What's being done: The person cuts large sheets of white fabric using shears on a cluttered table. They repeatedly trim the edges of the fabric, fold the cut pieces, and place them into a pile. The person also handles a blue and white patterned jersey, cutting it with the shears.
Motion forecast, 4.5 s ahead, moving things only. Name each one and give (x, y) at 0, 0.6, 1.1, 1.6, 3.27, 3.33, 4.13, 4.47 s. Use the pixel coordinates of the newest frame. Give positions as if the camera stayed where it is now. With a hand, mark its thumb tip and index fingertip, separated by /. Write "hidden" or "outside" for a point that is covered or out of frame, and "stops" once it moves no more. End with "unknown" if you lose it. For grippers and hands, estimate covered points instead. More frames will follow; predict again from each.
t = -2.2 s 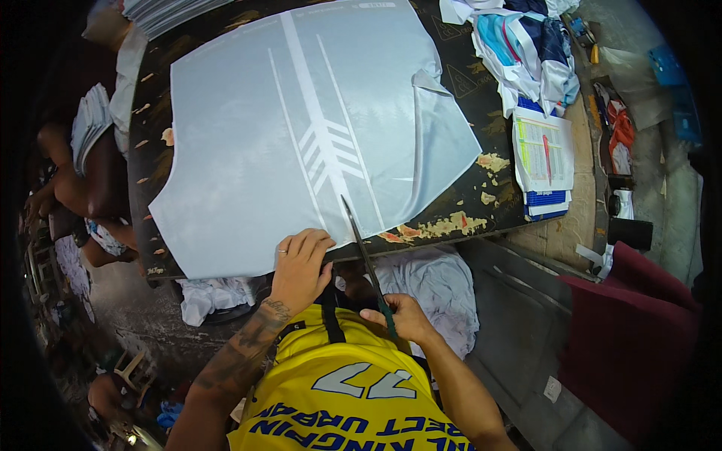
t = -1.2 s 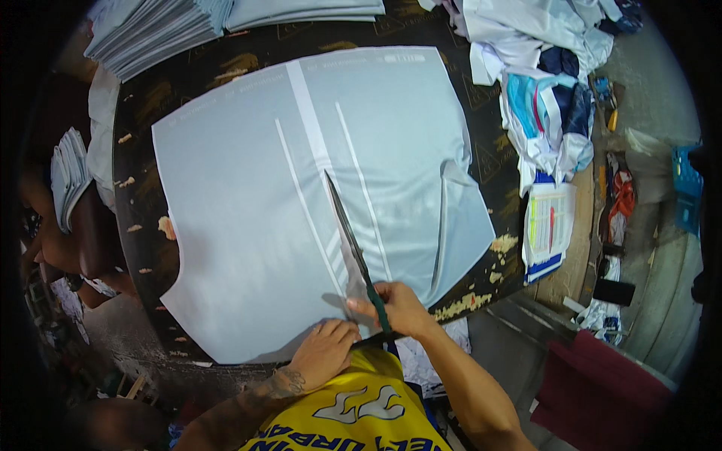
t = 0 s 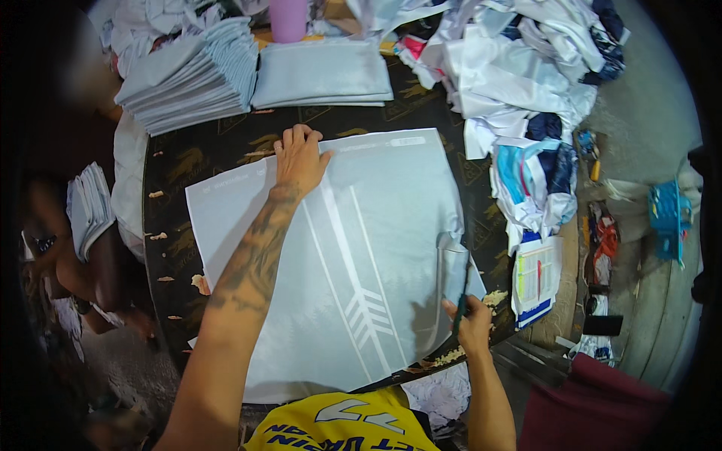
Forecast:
large dark-handled shears: (461, 302) (495, 314) stops
pale grey fabric panel: (282, 304) (282, 304) (282, 304) (282, 304) (315, 316) (315, 315) (431, 216) (388, 263)
pale grey fabric panel: (400, 248) (452, 239) (215, 446) (266, 301) (317, 309) (317, 308) (427, 206) (385, 257)
left hand: (321, 156)/(316, 141) (530, 302)/(570, 257) unknown
right hand: (443, 308)/(456, 314) (416, 334)/(440, 299) outside (359, 389)/(363, 385) (375, 266)/(385, 260) (388, 282)/(401, 277) (474, 312)/(481, 304) (460, 305)/(461, 298)

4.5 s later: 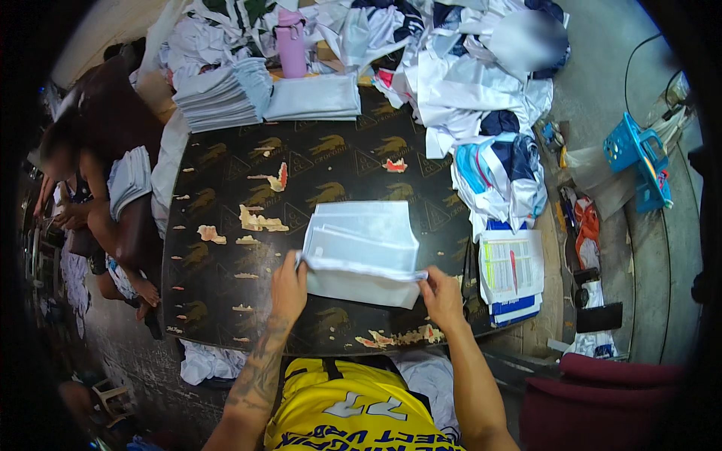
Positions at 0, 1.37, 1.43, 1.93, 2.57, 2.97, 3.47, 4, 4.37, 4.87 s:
pale grey fabric panel: (361, 250) (312, 97) stops
pale grey fabric panel: (361, 248) (312, 95) stops
navy and white jersey panel with number 16: hidden hidden hidden hidden hidden (389, 209) (329, 244) (337, 300) (312, 317) (296, 315)
bunch of white and navy fabric: (485, 79) (485, 79) (485, 79) (485, 79) (473, 68) (464, 57) (429, 133) (382, 161) (398, 137) (493, 70)
left hand: (307, 269)/(299, 253) (247, 105)/(279, 127) (269, 90)/(298, 104) unknown
right hand: (418, 282)/(422, 277) (366, 59)/(375, 65) (374, 55)/(381, 61) (482, 117)/(486, 121) (524, 94)/(527, 94) (311, 358)/(311, 344) (442, 255)/(452, 241) (341, 246)/(350, 181) (393, 174)/(407, 123) (541, 22)/(544, 6)

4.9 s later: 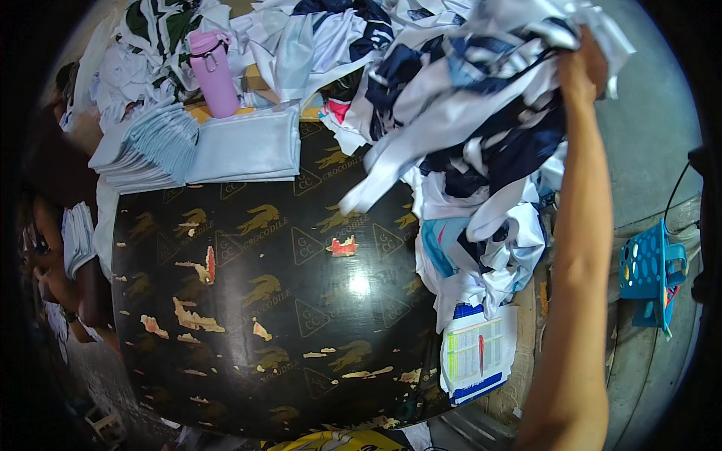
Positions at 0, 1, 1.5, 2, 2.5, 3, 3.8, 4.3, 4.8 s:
large dark-handled shears: (414, 388) (414, 388) (414, 388) (414, 388) (414, 388) (414, 388) (439, 450) (378, 432) (336, 422)
navy and white jersey panel with number 16: (244, 378) (172, 343) (172, 341) (269, 316) (230, 378) (273, 292) (247, 300) (252, 305) (252, 305)
navy and white jersey panel with swoosh logo: hidden hidden (94, 377) (176, 363) (181, 373) (187, 382) (175, 379) stops
bunch of white and navy fabric: (485, 101) (449, 124) stops
right hand: (565, 47)/(573, 25) outside (353, 382)/(302, 392) (364, 394)/(362, 370) (314, 423)/(335, 401) (344, 322)/(351, 286) outside/(437, 441) outside/(403, 436) (349, 445)/(370, 431)

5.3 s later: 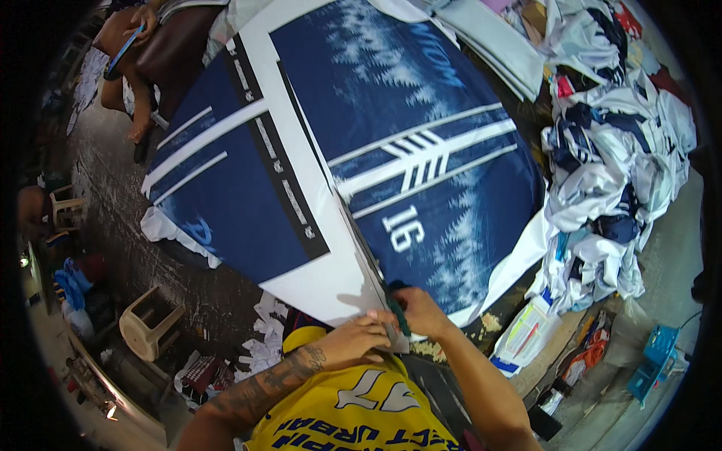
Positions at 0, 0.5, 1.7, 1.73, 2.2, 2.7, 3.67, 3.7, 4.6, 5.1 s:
large dark-handled shears: (378, 276) (348, 200) (349, 152) (384, 177) (516, 336) stops
navy and white jersey panel with number 16: (415, 160) (415, 160) (415, 160) (415, 160) (415, 160) (417, 157) (341, 192) (343, 192) (356, 199) (354, 162)
navy and white jersey panel with swoosh logo: (231, 186) (231, 186) (231, 186) (231, 186) (267, 275) (249, 251) (249, 251) (249, 251) (249, 251) hidden
bunch of white and navy fabric: (615, 158) (615, 158) (615, 158) (615, 158) (615, 158) (615, 158) (623, 171) stops
left hand: (382, 362)/(386, 345) (390, 342)/(393, 334) (225, 237)/(190, 207) (204, 222)/(178, 208) (134, 224)/(150, 203) (307, 104)/(293, 62) (226, 187)/(201, 168) (229, 187)/(202, 168) (171, 96)/(165, 68) (218, 63)/(212, 51)
right hand: (368, 314)/(392, 314) (328, 231)/(360, 254) (336, 200)/(365, 216) (370, 224)/(392, 240) (504, 344)/(517, 343) (426, 296)/(454, 273) (668, 206)/(680, 202) (671, 207)/(683, 204) (477, 221)/(486, 200) (496, 196)/(520, 180)

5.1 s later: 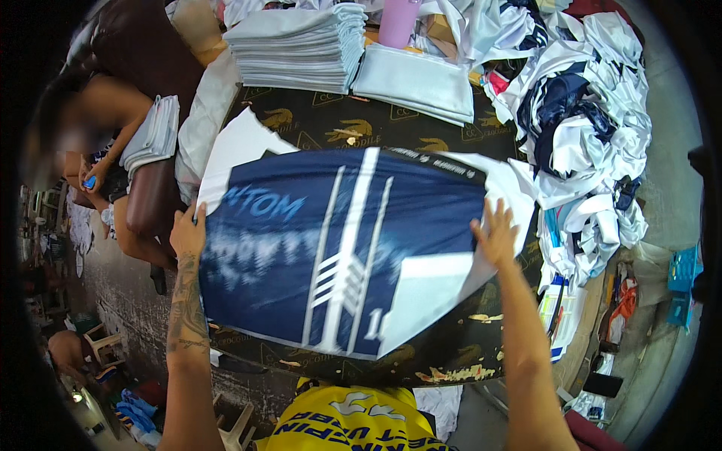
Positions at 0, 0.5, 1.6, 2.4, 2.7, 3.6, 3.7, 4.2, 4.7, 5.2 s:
navy and white jersey panel with number 16: (344, 254) (382, 236) (382, 236) (382, 236) (400, 241) (545, 272) (588, 261) (484, 283) (406, 397) (336, 305)
navy and white jersey panel with swoosh logo: hidden hidden (502, 445) (395, 239) (379, 235) (546, 333) (587, 364) (478, 349) outside (340, 342)
left hand: (197, 210)/(187, 199) (210, 290)/(195, 270) (332, 448)/(344, 428) (221, 306)/(223, 286) (266, 319)/(239, 295) (214, 264)/(207, 255) (214, 254)/(208, 237) (92, 347)/(86, 322) unknown
right hand: (476, 222)/(492, 196) (488, 343)/(496, 341) unknown

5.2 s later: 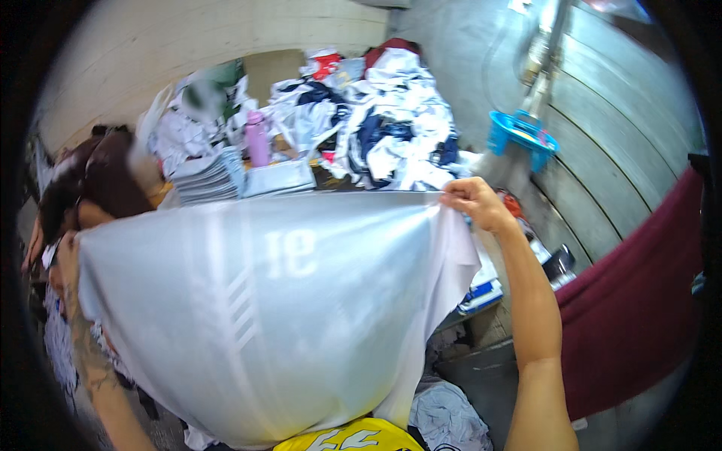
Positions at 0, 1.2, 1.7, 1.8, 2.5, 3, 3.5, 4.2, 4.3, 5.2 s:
navy and white jersey panel with number 16: (265, 310) hidden hidden hidden hidden hidden hidden (388, 343) (388, 343) hidden
navy and white jersey panel with swoosh logo: (265, 316) (295, 303) (299, 312) (299, 313) (296, 306) (296, 306) (296, 306) (306, 300) (309, 298) (323, 283)
left hand: (76, 239)/(74, 234) (184, 384)/(183, 385) (195, 270)/(193, 259) (187, 267)/(183, 258) (256, 265)/(248, 244) (322, 226)/(326, 216) (360, 320)/(359, 314) (380, 347)/(377, 343) (380, 343)/(377, 339) (376, 357)/(375, 350)
right hand: (441, 202)/(440, 201) (428, 329)/(432, 326) (351, 306)/(354, 296) (361, 316)/(363, 306) (399, 295)/(401, 284) (388, 262)/(389, 248) (457, 300)/(464, 285) (404, 355)/(416, 363) (403, 351)/(415, 362) (458, 298)/(464, 288)

